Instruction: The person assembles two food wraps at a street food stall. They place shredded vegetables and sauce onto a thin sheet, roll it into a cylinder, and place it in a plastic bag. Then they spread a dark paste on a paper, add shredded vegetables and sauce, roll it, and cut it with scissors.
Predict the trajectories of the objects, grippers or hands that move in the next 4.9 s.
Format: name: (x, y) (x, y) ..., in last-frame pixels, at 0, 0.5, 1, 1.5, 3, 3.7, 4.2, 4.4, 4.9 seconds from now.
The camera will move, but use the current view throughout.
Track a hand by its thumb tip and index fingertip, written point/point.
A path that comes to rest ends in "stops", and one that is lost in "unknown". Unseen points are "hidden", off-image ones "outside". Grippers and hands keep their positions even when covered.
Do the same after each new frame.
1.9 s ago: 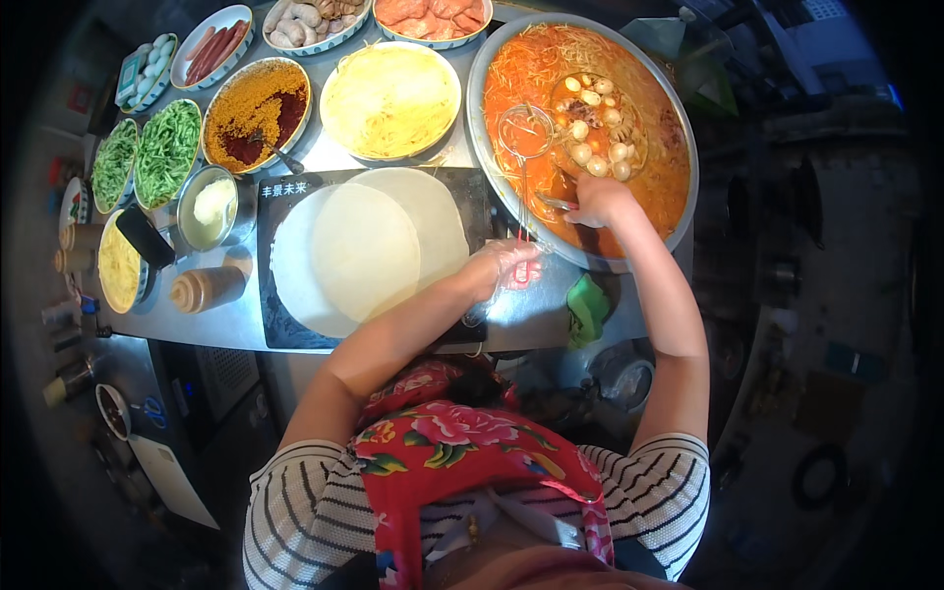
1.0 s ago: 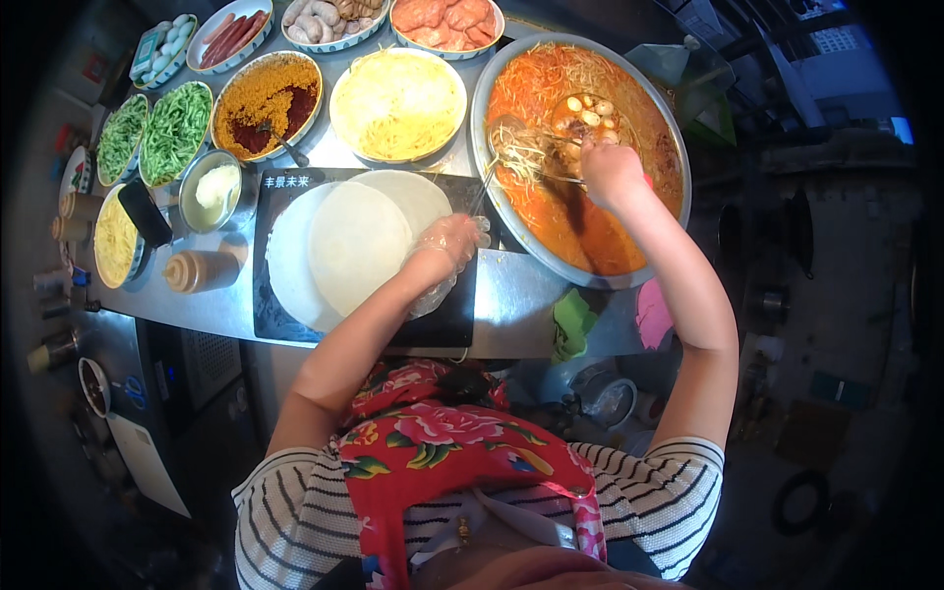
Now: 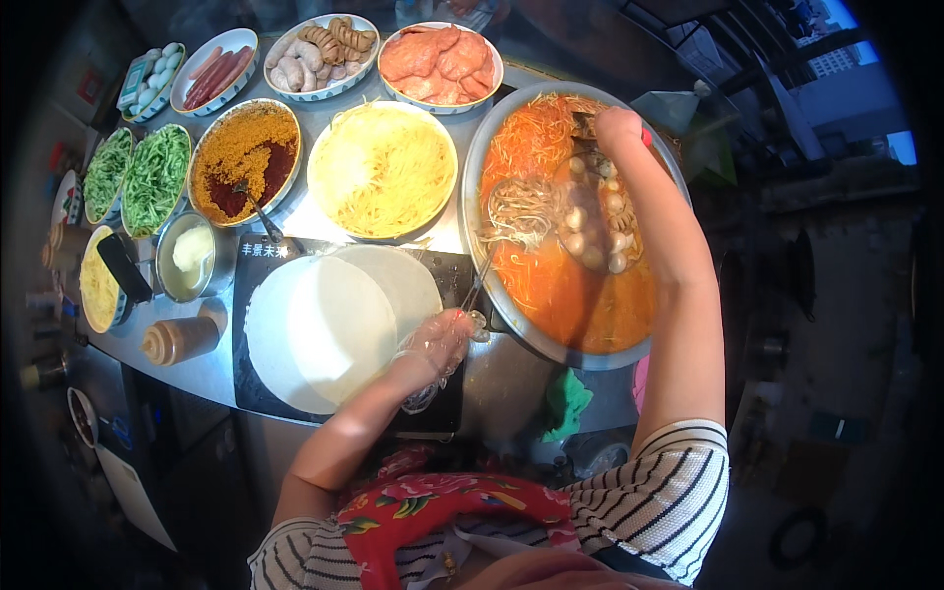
red-handled metal tongs: (593, 133) (616, 175) (584, 236) (599, 221) (422, 371) (404, 350) (454, 169) (446, 170) (433, 185)
wire strainer with red handle: (493, 251) (490, 252) (502, 275) (495, 260) (480, 314) stops
portion of cooked noodles and sprouts: (519, 209) (519, 205) (532, 209) (538, 202) (388, 324) (359, 325) (366, 322) (363, 328) (360, 330)
left hand: (470, 319)/(469, 337) (477, 311)/(476, 325) (485, 328)/(485, 340) (487, 312)/(486, 325) (293, 372)/(296, 352) (319, 318)/(323, 296) (322, 324)/(328, 295) (315, 354)/(318, 326) (292, 378)/(296, 355)
right hand: (608, 130)/(608, 128) (630, 205)/(626, 181) (595, 260)/(599, 213) (622, 256)/(629, 221) (472, 382)/(459, 336) (451, 361)/(437, 322) (471, 196)/(488, 174) (461, 195)/(473, 168) (477, 212)/(471, 166)

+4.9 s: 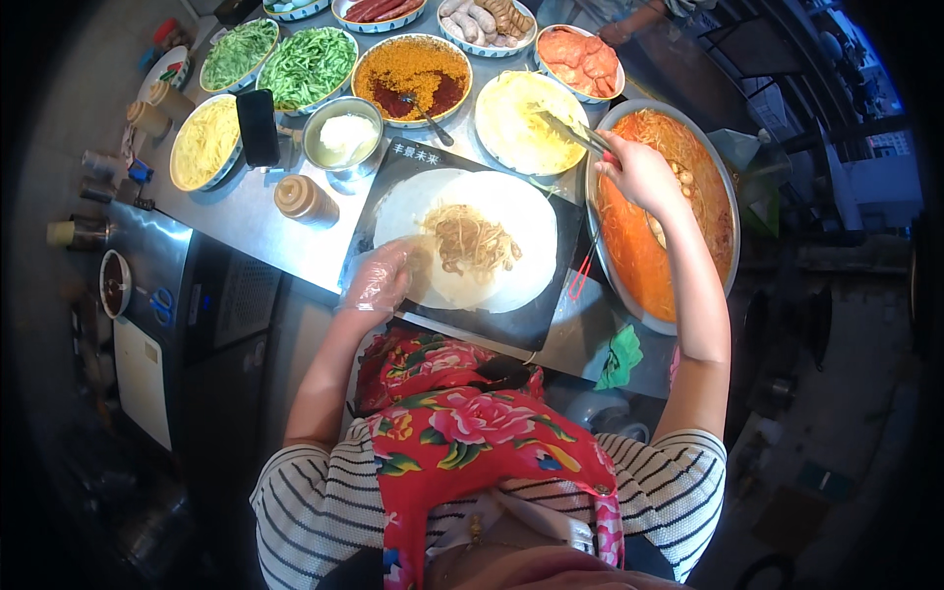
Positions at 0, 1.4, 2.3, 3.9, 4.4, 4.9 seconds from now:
red-handled metal tongs: (584, 137) (532, 208) (355, 56) (520, 122) stops
squeeze bottle of brown sauce: (305, 201) (305, 201) (305, 201) (306, 204) (403, 225) (528, 158)
portion of shredded potato: (543, 121) (482, 237) (482, 237) hidden hidden hidden
portion of shredded cucumber: hidden hidden (335, 66) (472, 239) stops
left hand: (404, 266)/(416, 246) (459, 261)/(466, 246) (389, 288)/(397, 264) (273, 196)/(283, 187) (374, 254)/(391, 243) (375, 251)/(395, 244)
right hand: (602, 168)/(602, 136) (537, 216)/(531, 218) (368, 69)/(372, 54) (350, 197)/(342, 232) (415, 223)/(409, 207) (499, 167)/(532, 135)

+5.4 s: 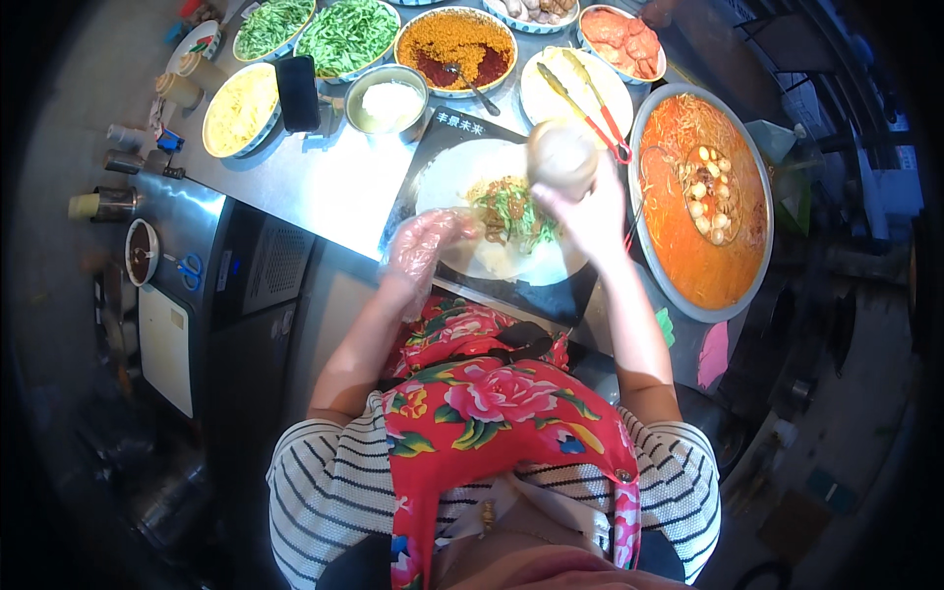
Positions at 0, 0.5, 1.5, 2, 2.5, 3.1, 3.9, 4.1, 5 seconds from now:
red-handled metal tongs: (584, 103) (584, 103) (584, 103) (584, 103) (584, 103) (575, 111) (510, 233) (565, 217) (546, 244)
squeeze bottle of brown sauce: (563, 159) (359, 186) (367, 164) stops
metal spoon: (475, 90) (469, 81) (473, 45) (555, 206) (489, 63) (478, 86) stops
left hand: (445, 214)/(462, 215) (383, 195)/(351, 163) (358, 242)/(326, 210) (385, 232)/(369, 202) (399, 233)/(393, 207) (415, 257)/(411, 236) (478, 250)/(472, 241) (476, 255)/(473, 242) (469, 195)/(470, 183)
right hand: (530, 199)/(554, 151) (491, 108)/(484, 84) (506, 79)/(490, 70) (591, 252)/(587, 232) (500, 91)/(502, 83) (594, 155)/(604, 120) (532, 264)/(534, 223) (555, 245)/(565, 207) (553, 275)/(568, 238)

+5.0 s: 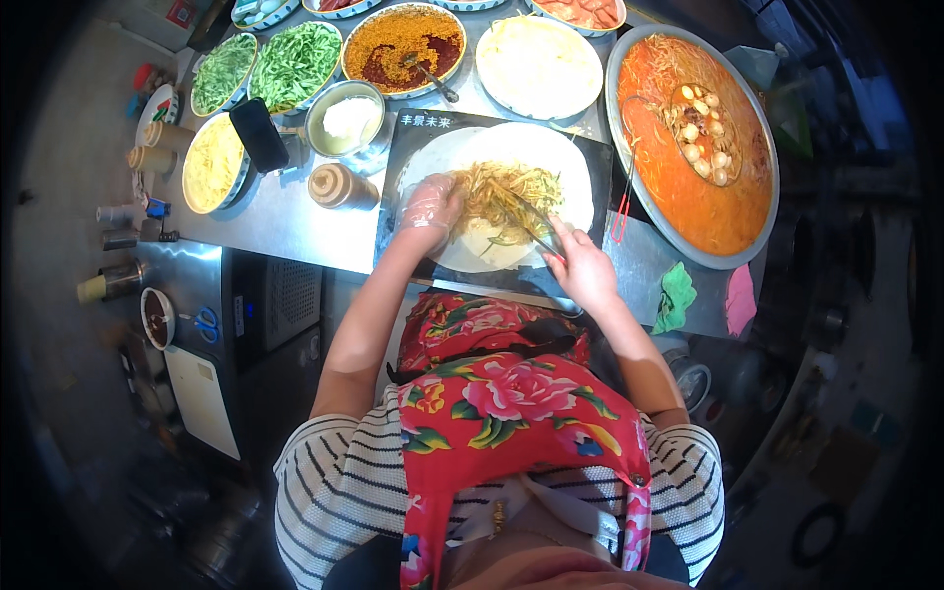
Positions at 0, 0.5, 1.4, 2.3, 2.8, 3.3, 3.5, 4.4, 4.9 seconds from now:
red-handled metal tongs: (537, 226) (507, 220) (573, 225) (546, 45) stops
thin white wrapper sheet: (496, 196) (496, 196) (496, 196) (493, 197) (497, 180) (486, 173) (488, 170) (508, 166) (504, 163)
portion of cooked noodles and sprouts: (504, 198) (501, 199) (504, 209) (503, 204) (487, 184) hidden hidden hidden hidden
left hand: (453, 190)/(451, 177) (451, 195)/(451, 184) (507, 164)/(526, 157) (511, 267)/(509, 267) (495, 158)/(492, 164) (432, 214)/(427, 181) (415, 181)/(412, 174) (498, 195)/(513, 169) (494, 184)/(502, 152)
right hand: (555, 253)/(563, 212) (529, 248)/(530, 204) (599, 262)/(600, 221) (539, 105)/(538, 78) (521, 197)/(523, 196) (505, 162)/(507, 157) (505, 162)/(509, 159) (572, 165)/(577, 168) (535, 171)/(524, 156)

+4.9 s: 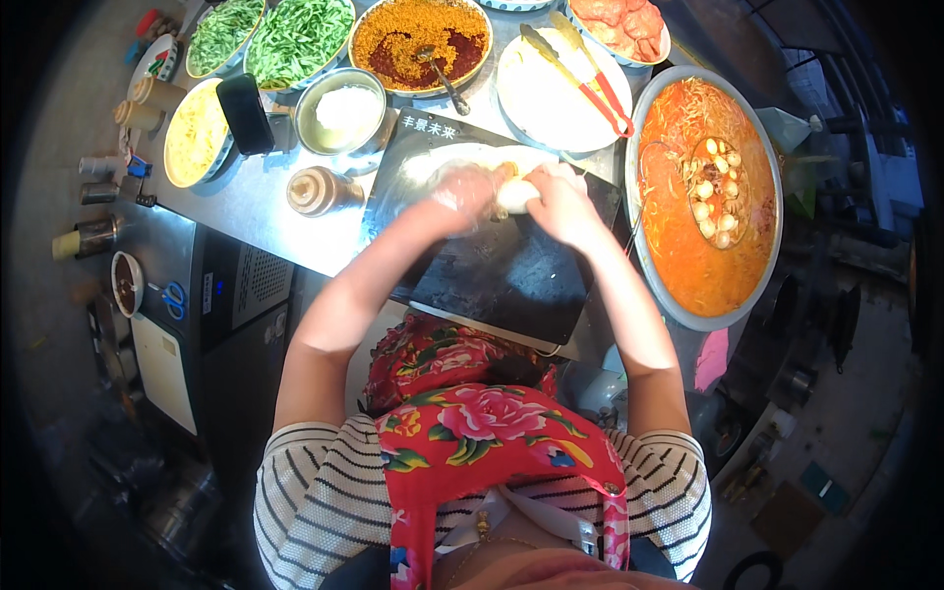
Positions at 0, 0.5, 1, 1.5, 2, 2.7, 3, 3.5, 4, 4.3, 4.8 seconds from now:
thin white wrapper sheet: (504, 186) (500, 179) (499, 175) (497, 171) (497, 219) (503, 207) (507, 204) (501, 210) stops
left hand: (490, 207)/(505, 173) (492, 196)/(497, 158) (482, 197)/(490, 145) (472, 185)/(484, 137) (470, 220)/(491, 178) (480, 200)/(500, 170) (483, 196)/(497, 173) (473, 272)/(482, 264) (569, 379)/(576, 355) (521, 383)/(521, 385) (428, 235)/(435, 239)
right hand: (536, 202)/(528, 183) (526, 201)/(518, 166) (523, 199)/(515, 163) (522, 193)/(510, 153) (517, 236)/(518, 211) (517, 233)/(523, 194) (517, 235)/(523, 195) (474, 311)/(492, 279) (574, 355)/(584, 353) (525, 389)/(531, 373) (589, 331)/(590, 332)

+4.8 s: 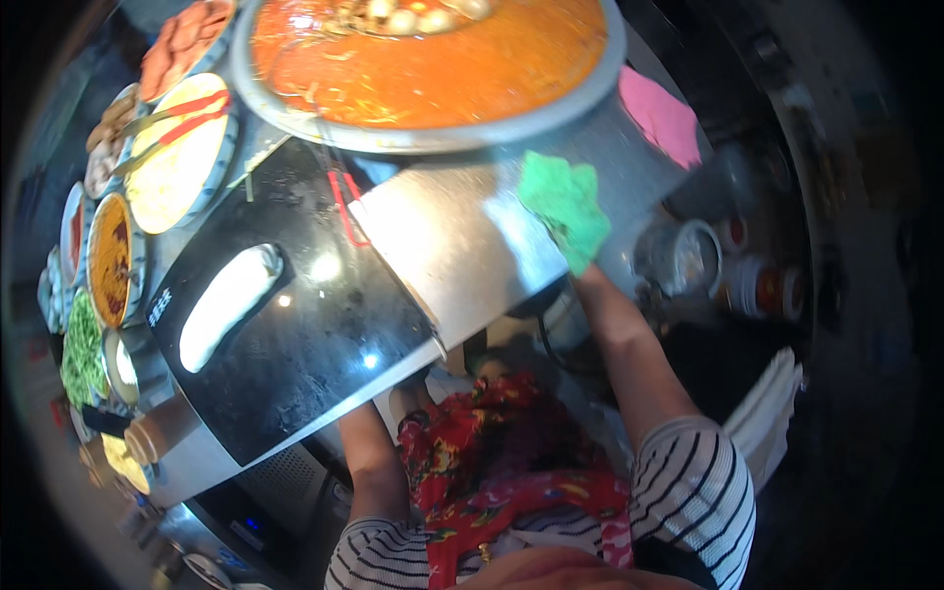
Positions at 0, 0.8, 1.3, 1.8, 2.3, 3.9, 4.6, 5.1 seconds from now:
thin white wrapper sheet: (229, 305) (229, 305) (229, 305) (229, 305) (229, 305) (259, 320) (131, 482) (131, 402)
clear plastic bag: hidden (460, 422) (327, 444) (230, 411) (243, 424) (290, 304) (114, 431) (97, 314)
left hand: (330, 333)/(339, 331) (469, 429)/(470, 401) (295, 450)/(311, 439) (254, 445)/(253, 443) (218, 412)/(207, 387) (277, 358)/(257, 276) (133, 351)/(139, 329) (145, 304)/(157, 254)
right hand: (548, 238)/(552, 237) (449, 410)/(446, 392) (364, 434)/(346, 417) (249, 416)/(241, 392) (265, 411)/(231, 380) (258, 285)/(286, 309) unknown

